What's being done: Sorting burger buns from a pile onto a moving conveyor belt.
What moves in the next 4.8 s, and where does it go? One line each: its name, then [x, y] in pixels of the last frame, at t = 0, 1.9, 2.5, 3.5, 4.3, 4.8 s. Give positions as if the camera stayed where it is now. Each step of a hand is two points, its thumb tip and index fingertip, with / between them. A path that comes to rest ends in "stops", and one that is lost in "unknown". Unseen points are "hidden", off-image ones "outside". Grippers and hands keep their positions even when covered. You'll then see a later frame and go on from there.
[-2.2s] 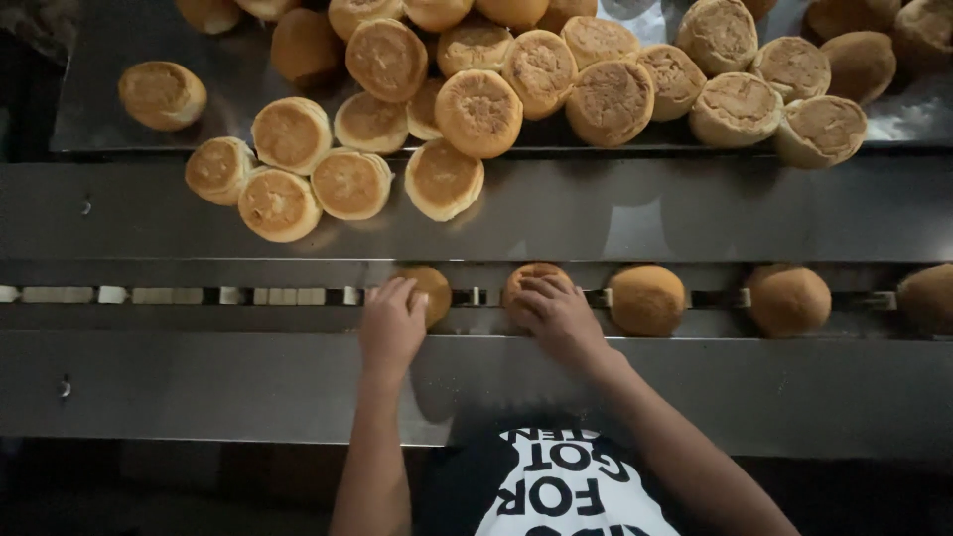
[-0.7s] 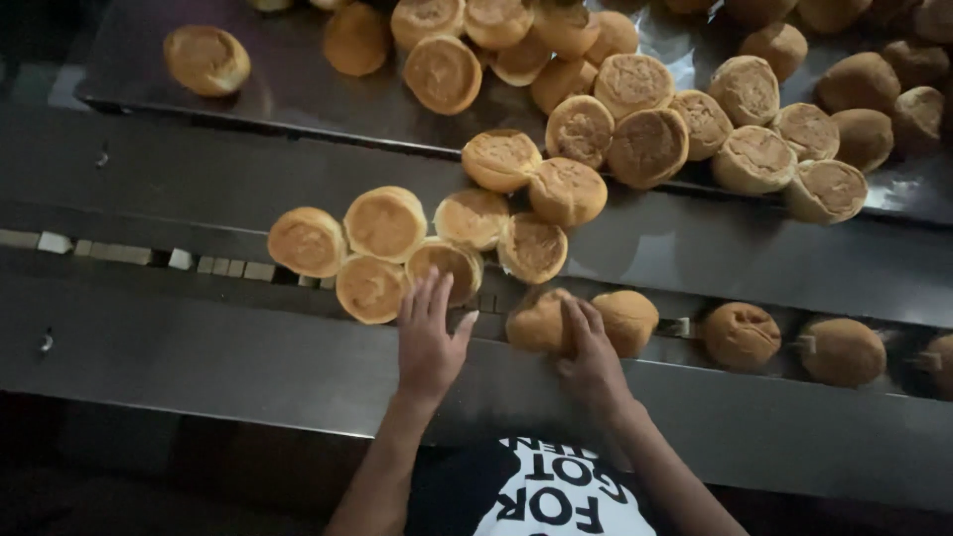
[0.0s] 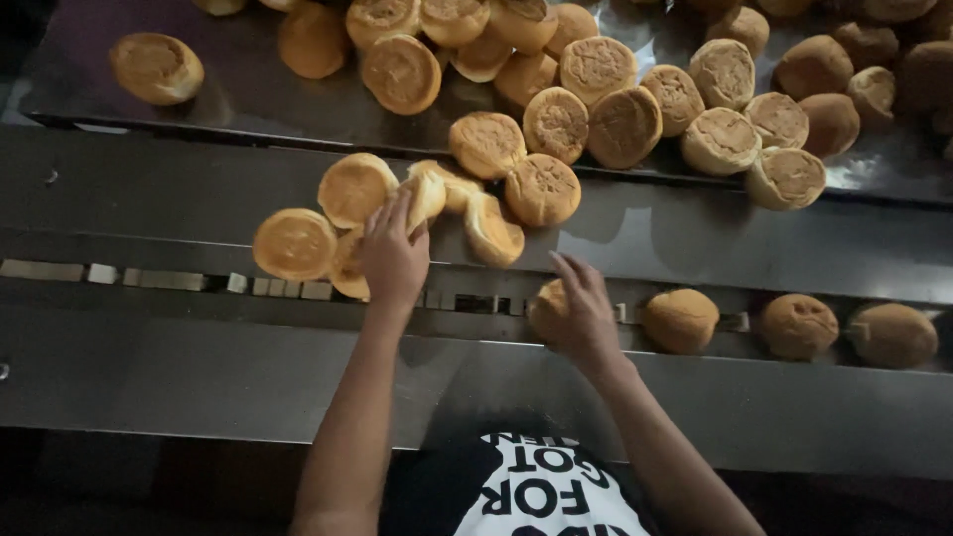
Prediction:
burger bun: [554, 310] [790, 330] [790, 330] hidden hidden hidden
burger bun: [493, 229] [647, 293] [647, 293] [647, 293] [647, 293] hidden
burger bun: [542, 189] [517, 209] outside stops
burger bun: [555, 124] [555, 124] [555, 124] [624, 252] [668, 318] [585, 307]
burger bun: [624, 127] [624, 127] [624, 127] [651, 284] [819, 321] [819, 321]
burger bun: [599, 69] [599, 69] [599, 69] [646, 232] [686, 268] [666, 308]
burger bun: [421, 195] [376, 226] stops
burger bun: [454, 186] [422, 184] stops
left hand: [425, 227]/[411, 192] [136, 530]/[94, 467] [547, 279]/[553, 228] [534, 257]/[540, 230] [538, 324]/[553, 297] [501, 290]/[480, 274]
right hand: [539, 306]/[549, 255] [506, 210]/[516, 177] [627, 295]/[634, 302] [604, 254]/[592, 266] [580, 304]/[571, 273] [672, 286]/[691, 286]

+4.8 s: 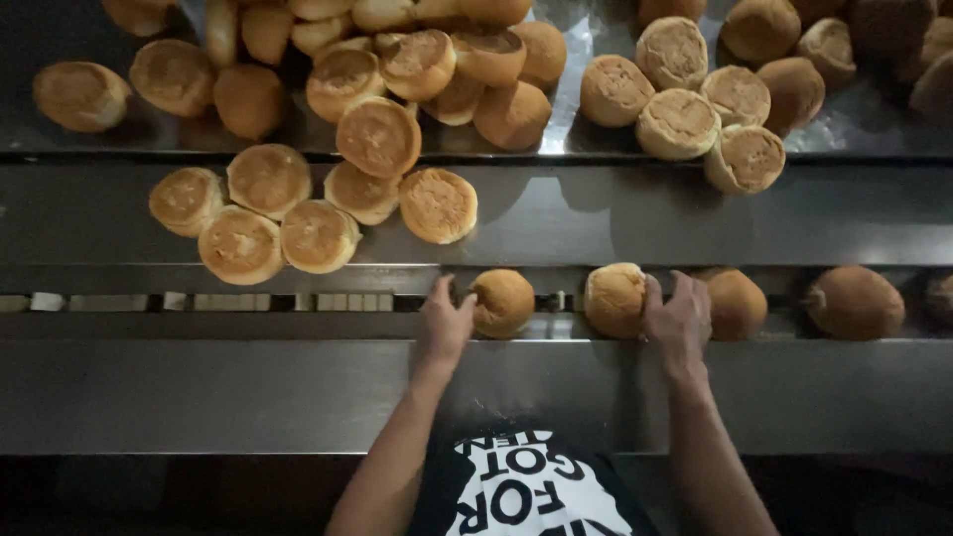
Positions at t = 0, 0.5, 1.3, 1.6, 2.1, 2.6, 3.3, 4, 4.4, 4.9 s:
burger bun: [438, 205] [437, 204] [534, 302] [534, 302] [534, 302] [534, 302] [534, 302] hidden hidden hidden
burger bun: [502, 302] [565, 312] [565, 312] [565, 312] [565, 312] [565, 312] hidden hidden hidden hidden
burger bun: [616, 299] [659, 319] [659, 319] [659, 319] [659, 319] hidden hidden hidden hidden hidden
burger bun: [268, 179] [268, 179] [268, 179] [268, 179] [410, 211] [507, 215] [505, 327] [627, 292] [761, 280] [761, 280]
burger bun: [240, 244] [240, 244] [240, 244] [240, 244] [375, 262] [310, 242] [522, 187] [489, 209] [466, 215] [592, 302]
burger bun: [319, 235] [319, 235] [369, 256] [394, 263] [527, 272] [813, 292] stops
burger bun: [362, 191] [369, 190] [459, 258] [472, 274] [512, 297] [921, 297] [921, 297] [921, 297] [921, 297] hidden
burger bun: hidden hidden hidden hidden hidden [449, 263] [547, 253] [527, 238] [448, 300] [476, 307]
left hand: [472, 291]/[452, 277] [401, 238]/[373, 188] [446, 283]/[456, 245] [407, 293]/[416, 242] [378, 276]/[381, 253] [281, 264]/[281, 238] [491, 238]/[465, 215] [545, 256]/[529, 239] [447, 299]/[435, 294] [458, 311]/[450, 278]
right hand: [650, 277]/[673, 276] [455, 247]/[447, 195] [489, 302]/[479, 253] [488, 272]/[491, 243] [506, 299]/[518, 242] [515, 225]/[536, 193] [527, 346]/[536, 286] [592, 310]/[616, 267] [492, 280]/[465, 231] [616, 286]/[608, 282]

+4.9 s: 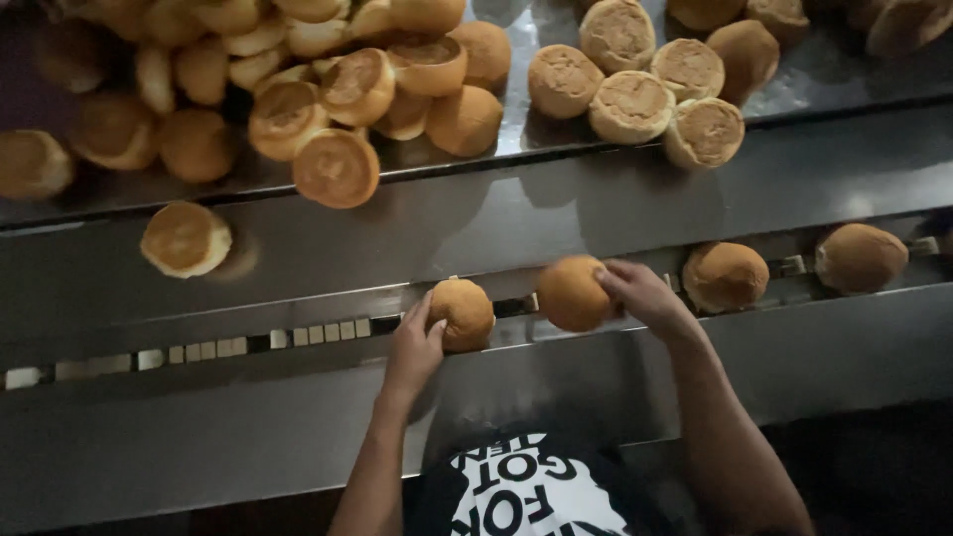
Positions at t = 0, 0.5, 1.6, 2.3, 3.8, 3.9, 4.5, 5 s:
burger bun: [575, 293] [623, 289] [623, 289] [623, 289] hidden hidden hidden hidden
burger bun: [460, 314] [503, 310] [666, 274] [666, 274] hidden hidden hidden hidden
burger bun: [704, 132] [683, 121] [523, 249] [761, 256] hidden hidden hidden hidden
burger bun: [631, 106] [631, 106] [499, 174] [612, 292] [707, 160] [707, 160] [707, 160] hidden
burger bun: [566, 80] [566, 80] [376, 287] [321, 277] [321, 277] [470, 304] [365, 255] [365, 255]
burger bun: [616, 34] [616, 34] [368, 353] [324, 346] [394, 336] [408, 338] [304, 298] [400, 278]
burger bun: [335, 168] [335, 168] [335, 168] [335, 168] [335, 168] [335, 168] [335, 168] [322, 242]
burger bun: [287, 119] [287, 119] [287, 119] [287, 119] [287, 119] [287, 119] [287, 119] [299, 144]
left hand: [442, 322]/[430, 290] [492, 304]/[483, 277] [377, 350]/[353, 320] [502, 329]/[511, 292] [419, 372]/[431, 323] [424, 371]/[448, 322] [391, 307]/[385, 271] [350, 227]/[357, 171]
right hand: [598, 272]/[591, 268] [633, 174]/[665, 103] [550, 270]/[545, 268] [658, 299]/[648, 282] [517, 302]/[527, 263] [477, 366]/[448, 305] [422, 275]/[409, 217] [379, 226]/[379, 234]

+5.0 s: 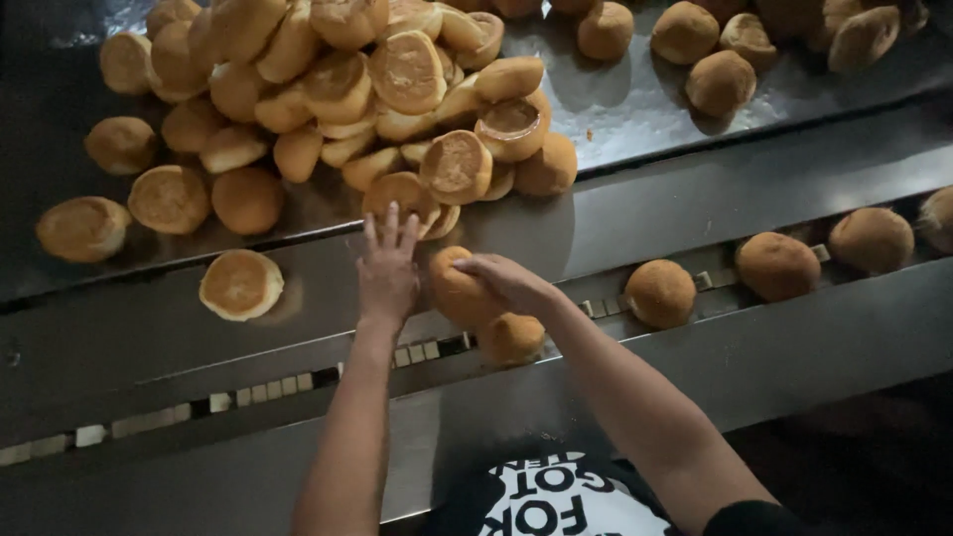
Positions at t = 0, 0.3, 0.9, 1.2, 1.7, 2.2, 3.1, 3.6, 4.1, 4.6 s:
burger bun: [465, 286] [465, 330] [549, 335] [549, 335] [549, 335] [549, 335] [549, 335] hidden hidden hidden
burger bun: [399, 204] [411, 213] [419, 326] [396, 349] [831, 236] [831, 236] [831, 236] [831, 236] [831, 236] hidden
burger bun: hidden [513, 274] [513, 274] [513, 274] [518, 291] [576, 269] [698, 232] [500, 324] [726, 261] [726, 261]
burger bun: [456, 167] [456, 167] [430, 229] [475, 174] [499, 241] [442, 292] [400, 304] [389, 350] [688, 273] [688, 273]
burger bun: [511, 128] [511, 128] [517, 205] [537, 133] [571, 192] [514, 331] [734, 243] stops
burger bun: hidden hidden [361, 229] [435, 231] [433, 225] [426, 230] [426, 230] [426, 230] [426, 230] [407, 242]
burger bun: hidden hidden hidden hidden hidden [569, 213] [569, 213] [569, 213] [570, 215] [476, 310]
left hand: [409, 269]/[415, 219] [408, 242]/[398, 218] [393, 344]/[393, 322] [374, 356]/[368, 341] [524, 316]/[480, 267] [421, 324]/[409, 296] [355, 340]/[335, 323] [326, 376]/[319, 369] [435, 298]/[409, 267] [416, 259]/[397, 220]
right hand: [452, 266]/[443, 273] [471, 310]/[470, 304] [456, 267]/[439, 247] [538, 150]/[552, 136] [582, 193]/[550, 200] [497, 330]/[504, 314] [689, 242]/[687, 226] [504, 365]/[480, 329] [545, 262]/[552, 210] [451, 329]/[457, 313]

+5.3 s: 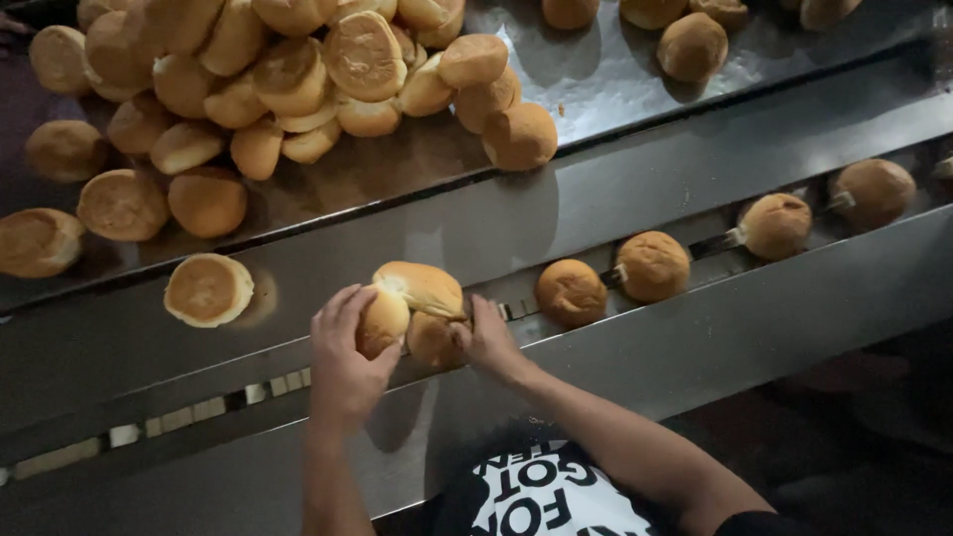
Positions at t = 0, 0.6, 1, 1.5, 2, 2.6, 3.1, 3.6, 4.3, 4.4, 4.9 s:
burger bun: [381, 320] [359, 420] [326, 370] [386, 330] [826, 230] stops
burger bun: [421, 287] [460, 380] [434, 323] [899, 206] stops
burger bun: [520, 136] [520, 136] [520, 136] [510, 133] [415, 257] [420, 323] [694, 281] stops
burger bun: [487, 100] [487, 100] [487, 100] [487, 100] [366, 271] [281, 370] [354, 356] [436, 320] [569, 320] stops
burger bun: [472, 60] [472, 60] [472, 60] [472, 60] [472, 60] [472, 60] [472, 60] [601, 182] [443, 356] [387, 366] [294, 394]
burger bun: hidden hidden hidden hidden [616, 107] [616, 107] [616, 107] [616, 107] [616, 107] [593, 152] [534, 223]
left hand: [400, 348]/[373, 293] [376, 453]/[374, 395] [376, 383]/[346, 354] [394, 336]/[391, 314] [399, 280]/[394, 278] [282, 384]/[260, 386] [327, 378]/[302, 366] [453, 335]/[443, 310] [411, 338]/[402, 315] [370, 350]/[353, 330] [286, 381]/[258, 375]
right hand: [455, 327]/[472, 304] [502, 394]/[454, 359] [477, 356]/[434, 320] [498, 173]/[521, 121] [440, 317]/[433, 267] [421, 374]/[397, 337] [567, 217]/[578, 173] [594, 155]/[583, 154] [521, 226]/[534, 186] [542, 188]/[568, 125] [538, 195]/[530, 203]

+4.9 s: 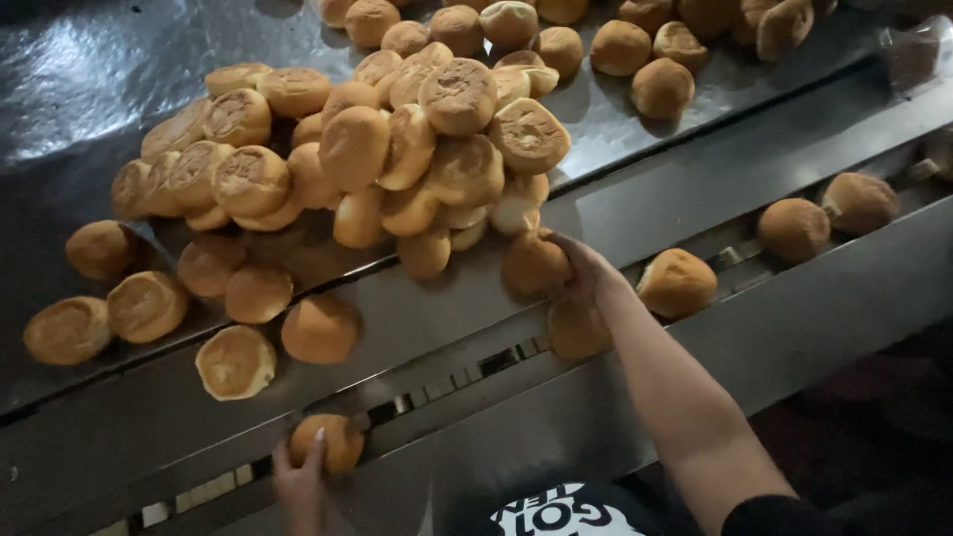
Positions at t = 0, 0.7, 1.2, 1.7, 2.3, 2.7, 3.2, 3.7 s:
burger bun: [326, 444] [429, 377] [499, 355] [602, 324] stops
burger bun: [536, 264] [702, 271] stops
burger bun: [517, 205] [517, 205] [502, 292] [388, 336] [446, 304] [448, 383] [477, 377] [477, 377]
burger bun: hidden [469, 222] [494, 280] [519, 302] [532, 364] [549, 326] [612, 312] [612, 312]
burger bun: hidden hidden [438, 248] [464, 294] [450, 299] [441, 302] [428, 321] [443, 370]
burger bun: hidden [437, 246] [437, 246] [428, 269] [399, 269] [399, 269] [399, 269] [429, 314]
left hand: [315, 433]/[287, 430] [437, 385]/[427, 365] [505, 329]/[437, 305] [399, 353]/[362, 324] [455, 321]/[422, 285] [458, 412]/[436, 374] [413, 354]/[381, 333] [434, 331]/[393, 321]
right hand: [538, 232]/[531, 241] [540, 288]/[549, 256] [488, 288]/[493, 289] [531, 338]/[517, 283] [550, 399]/[528, 355] [534, 360]/[529, 319] [433, 342]/[426, 303] [450, 381]/[433, 353]

